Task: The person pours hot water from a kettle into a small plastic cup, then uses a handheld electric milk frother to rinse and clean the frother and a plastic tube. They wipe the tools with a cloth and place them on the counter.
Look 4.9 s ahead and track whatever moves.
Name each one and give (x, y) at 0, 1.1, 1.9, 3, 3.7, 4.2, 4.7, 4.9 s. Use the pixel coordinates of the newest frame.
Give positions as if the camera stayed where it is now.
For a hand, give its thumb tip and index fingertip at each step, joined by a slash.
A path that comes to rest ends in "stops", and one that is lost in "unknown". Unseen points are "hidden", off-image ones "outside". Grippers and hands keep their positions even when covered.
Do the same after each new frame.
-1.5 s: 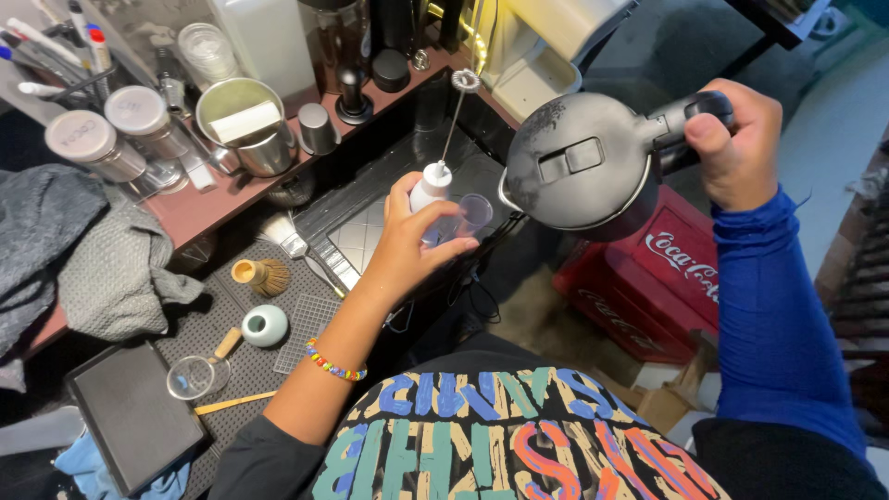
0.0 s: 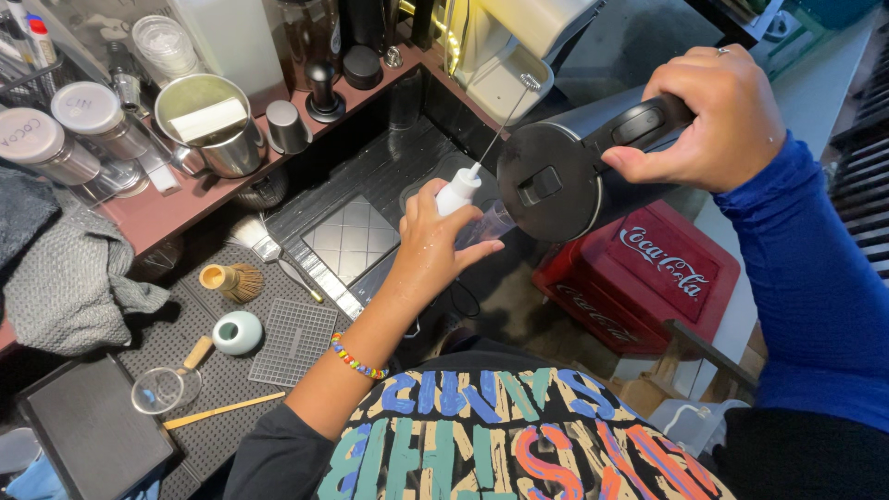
black electric kettle: (590, 167) (587, 165) (590, 165) (479, 159) (420, 211) stops
white handheld milk frother: (456, 194) (456, 193) (450, 188) (358, 189) (399, 267) (338, 364) outside outside
clear plastic tube: (486, 225) (485, 225) (482, 220) (404, 216) (462, 307) outside outside outside
left hand: (496, 249)/(478, 220) (496, 249)/(477, 218) (492, 243)/(474, 213) (421, 228)/(392, 205) (475, 332)/(438, 271) outside outside outside
right hand: (619, 157)/(668, 121) (612, 160)/(660, 111) (633, 137)/(674, 114) (593, 135)/(557, 135) (462, 276)/(391, 255) (388, 348)/(349, 298) outside outside

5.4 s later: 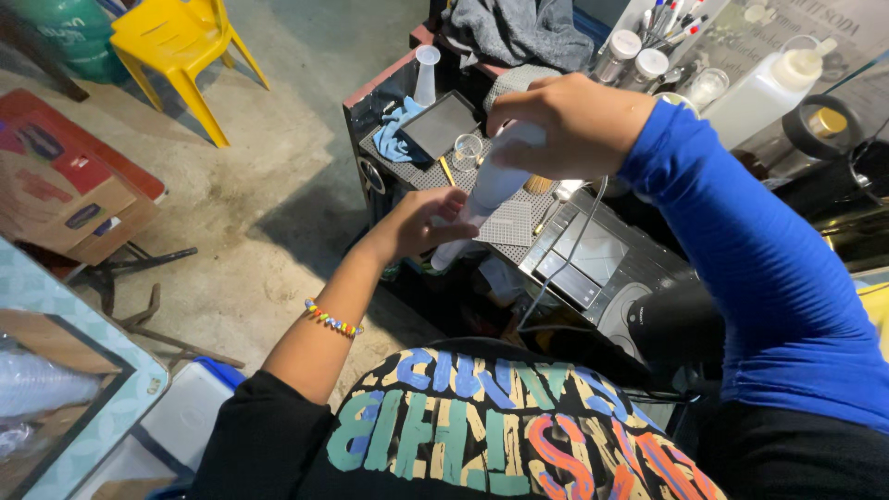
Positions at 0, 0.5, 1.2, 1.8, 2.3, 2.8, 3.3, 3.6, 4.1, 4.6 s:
white handheld milk frother: (503, 167) (504, 156) (501, 144) (474, 137) (523, 178) (586, 152) (591, 153) (592, 153) (593, 153) (555, 150)
clear plastic tube: (454, 240) (453, 235) (447, 227) (437, 204) (457, 245) (455, 206) (460, 206) (460, 207) (462, 206) (447, 209)
left hand: (476, 235)/(468, 205) (475, 228)/(471, 199) (473, 216)/(460, 186) (452, 217)/(429, 196) (474, 259)/(457, 230) (430, 248)/(408, 210) (418, 240)/(404, 219) (419, 239)/(404, 218) (420, 239)/(405, 218) (431, 245)/(409, 217)
right hand: (505, 170)/(494, 134) (519, 174)/(496, 126) (506, 162)/(494, 113) (479, 197)/(487, 187) (518, 155)/(503, 143) (608, 117)/(592, 118) (631, 116)/(607, 119) (634, 117)/(609, 118) (634, 116)/(610, 119) (561, 120)/(553, 106)

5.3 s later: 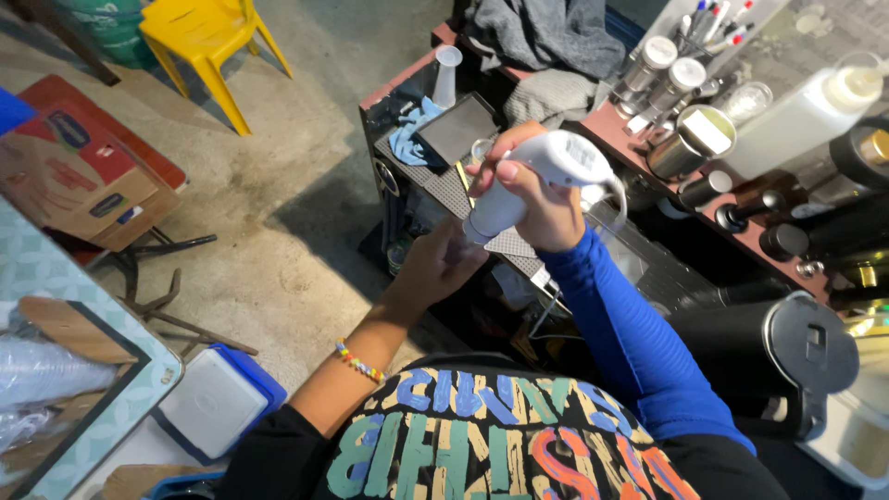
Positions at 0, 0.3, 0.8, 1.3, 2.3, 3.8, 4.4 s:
right hand: (503, 166)/(497, 155) (514, 160)/(509, 152) (495, 162)/(500, 156) (497, 157)/(502, 151) (496, 157)/(501, 148) (493, 157)/(498, 150) (505, 143)/(501, 138)

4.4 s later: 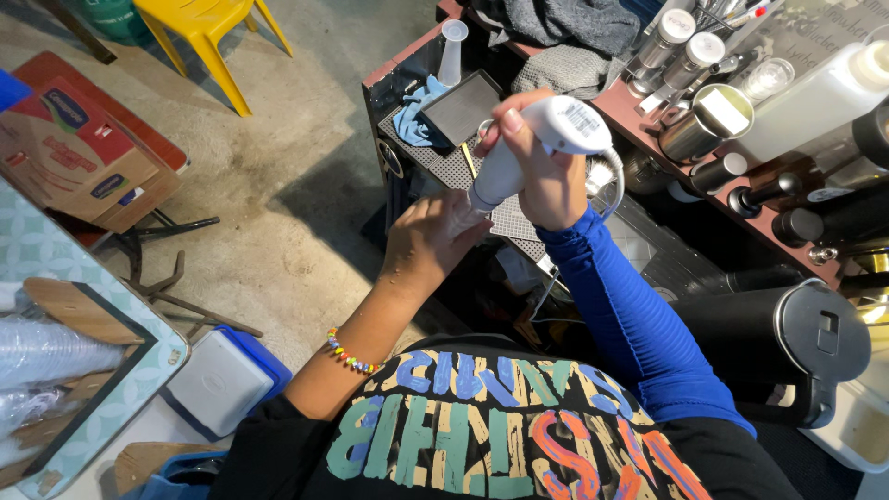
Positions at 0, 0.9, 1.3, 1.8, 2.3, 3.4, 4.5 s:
white handheld milk frother: (531, 147) (558, 142) (537, 148) (409, 127) (438, 204) (472, 325) (763, 457)
clear plastic tube: (464, 218) (466, 222) (346, 254) (347, 323) (381, 339) (203, 367) (598, 265)
left hand: (487, 225)/(462, 195) (475, 242)/(458, 217) (364, 265)/(342, 252) (361, 333)/(339, 317) (382, 353)/(369, 332) (168, 345)/(190, 351) (599, 280)/(593, 257)
right hand: (505, 119)/(501, 115) (540, 120)/(529, 114) (532, 129)/(527, 104) (400, 100)/(404, 92) (450, 189)/(468, 152) (485, 314)/(491, 276) outside/(804, 424)

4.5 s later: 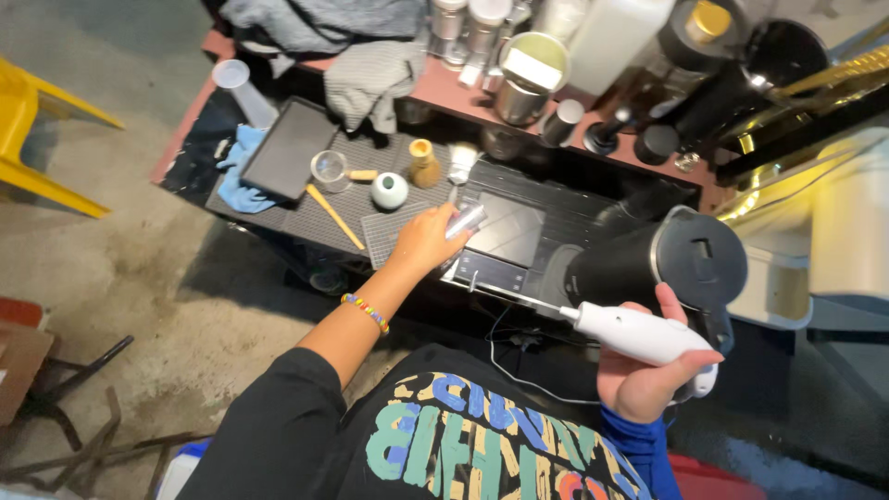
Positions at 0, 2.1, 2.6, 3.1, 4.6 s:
white handheld milk frother: (639, 336) (604, 389) (704, 472) hidden (585, 357)
clear plastic tube: (465, 221) (426, 223) stops
dark gray towel: (340, 19) hidden (451, 285) (638, 393) (486, 277)
right hand: (722, 359)/(664, 290) (670, 442)/(651, 357) outside/(750, 431) (666, 459)/(654, 394) (650, 390)/(597, 325)

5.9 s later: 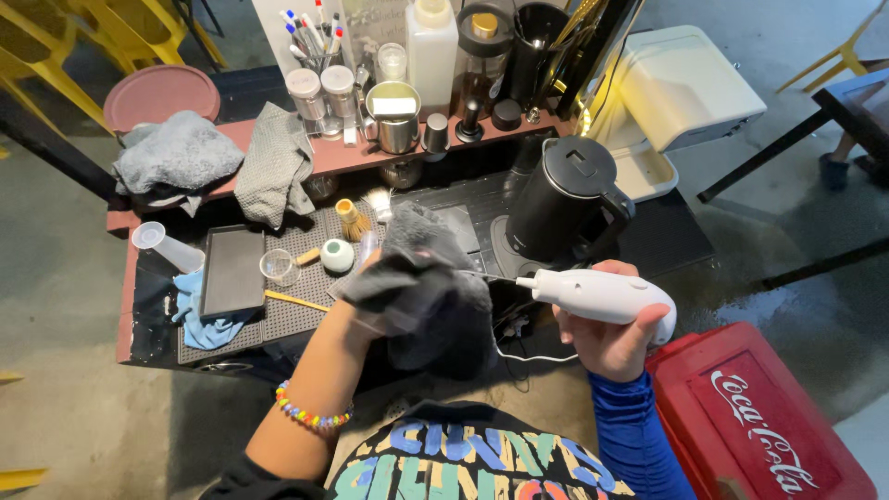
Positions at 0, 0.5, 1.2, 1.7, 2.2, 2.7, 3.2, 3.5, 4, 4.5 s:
white handheld milk frother: (597, 297) (605, 304) (563, 318) (559, 288) (525, 257) (451, 233) (419, 237) (422, 241) (439, 246) (526, 264)
dark gray towel: (421, 292) (395, 249) (502, 283) (492, 285) (216, 134) (198, 152) stops
blue cloth: (199, 317) (199, 317) (199, 317) (199, 317) (173, 306) (147, 295) (98, 281) (0, 294) (118, 320) (448, 289)
left hand: (421, 282)/(429, 248) (389, 247)/(398, 222) (499, 316)/(502, 265) (492, 298)/(492, 258) (185, 102)/(103, 73) (154, 307)/(145, 297) (99, 293)/(87, 312) outside (143, 294)/(149, 313) (426, 274)/(447, 259)
right hand: (670, 311)/(597, 268) (667, 343)/(616, 272) (584, 398)/(600, 318) (600, 332)/(589, 258) (563, 277)/(539, 229) (480, 241)/(461, 209) (447, 240)/(426, 211) (450, 242)/(429, 214) (480, 253)/(445, 215) (582, 294)/(542, 232)

